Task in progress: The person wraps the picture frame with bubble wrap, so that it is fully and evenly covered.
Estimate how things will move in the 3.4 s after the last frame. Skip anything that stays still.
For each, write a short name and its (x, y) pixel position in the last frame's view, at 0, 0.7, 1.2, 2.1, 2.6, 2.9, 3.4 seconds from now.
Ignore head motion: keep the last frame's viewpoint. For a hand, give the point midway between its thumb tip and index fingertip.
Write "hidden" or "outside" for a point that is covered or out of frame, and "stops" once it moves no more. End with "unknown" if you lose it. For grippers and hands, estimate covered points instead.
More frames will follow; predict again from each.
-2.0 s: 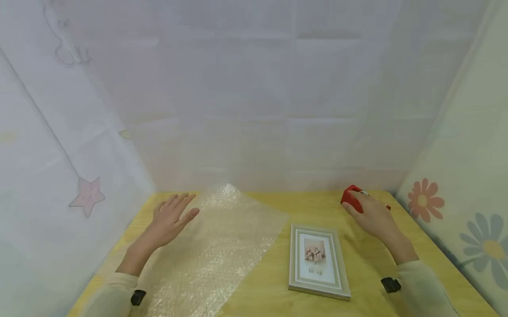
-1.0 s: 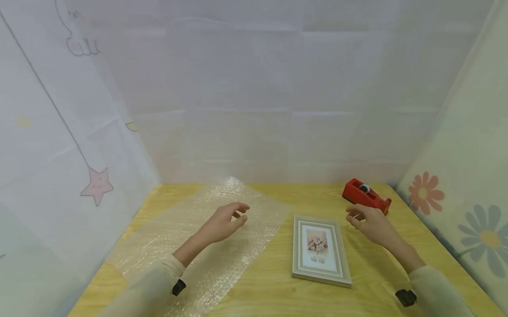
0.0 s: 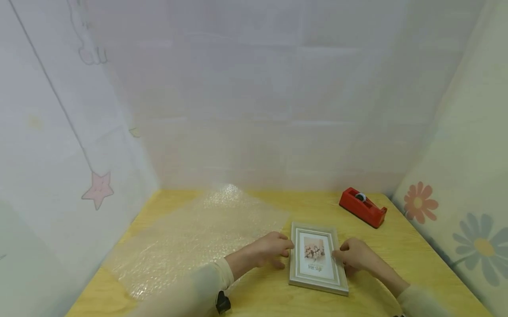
silver picture frame: (317, 257) (316, 257) (316, 256) (309, 233) (292, 216) (276, 210) (249, 206)
left hand: (285, 243) (281, 244) (283, 246) (277, 226) (260, 213) (245, 208) (218, 205)
right hand: (330, 254) (328, 258) (329, 254) (324, 230) (306, 212) (291, 205) (263, 200)

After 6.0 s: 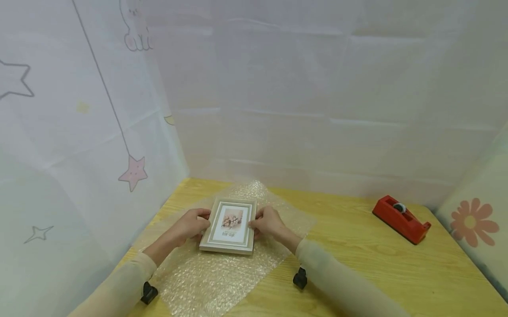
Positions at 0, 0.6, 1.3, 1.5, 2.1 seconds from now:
left hand: (203, 217) (205, 222) (196, 221) (190, 231) (185, 246)
right hand: (244, 225) (245, 227) (261, 216) (279, 212) (304, 223)

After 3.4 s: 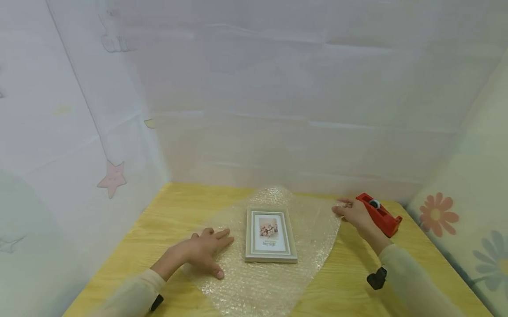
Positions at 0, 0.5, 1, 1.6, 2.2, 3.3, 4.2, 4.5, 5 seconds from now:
clear bubble wrap sheet: (266, 245) (265, 245) (263, 246) (258, 246) (252, 248) (251, 249) (249, 248) (249, 248) (253, 247)
right hand: (328, 206) (324, 214) (307, 203) (269, 204) (251, 224) (254, 230) stops

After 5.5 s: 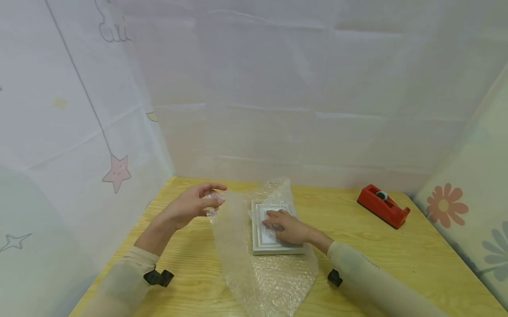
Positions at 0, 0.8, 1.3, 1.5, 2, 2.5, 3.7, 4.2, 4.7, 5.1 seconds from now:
clear bubble wrap sheet: (266, 241) (278, 241) stops
left hand: (219, 194) (253, 191) (267, 196) (271, 199) (280, 208) (290, 226) unknown
right hand: (265, 228) (267, 227) (274, 221) (277, 216) (289, 214) (298, 215) (300, 230) stops

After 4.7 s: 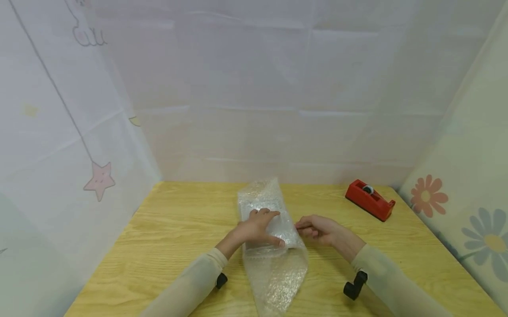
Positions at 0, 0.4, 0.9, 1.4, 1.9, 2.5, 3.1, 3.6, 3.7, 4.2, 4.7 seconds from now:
right hand: (290, 227) (288, 227) (285, 230) (286, 230) (290, 227) (282, 242) (266, 281) (264, 284) (267, 289) (261, 284) (255, 272)

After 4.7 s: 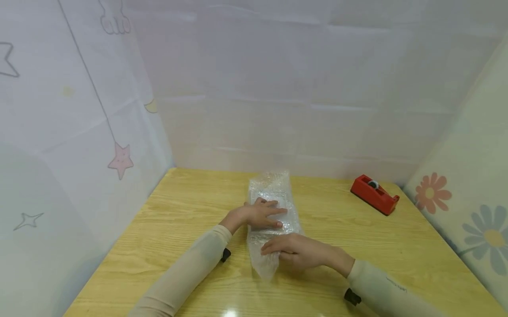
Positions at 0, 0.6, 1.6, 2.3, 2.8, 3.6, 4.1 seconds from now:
clear bubble wrap sheet: (273, 225) (273, 210) (275, 209) stops
left hand: (278, 218) (268, 209) (257, 205) (255, 205) (251, 204) (258, 202) (257, 212)
right hand: (262, 253) (268, 220) (271, 215) (290, 231) (289, 225) (281, 218) (285, 217)

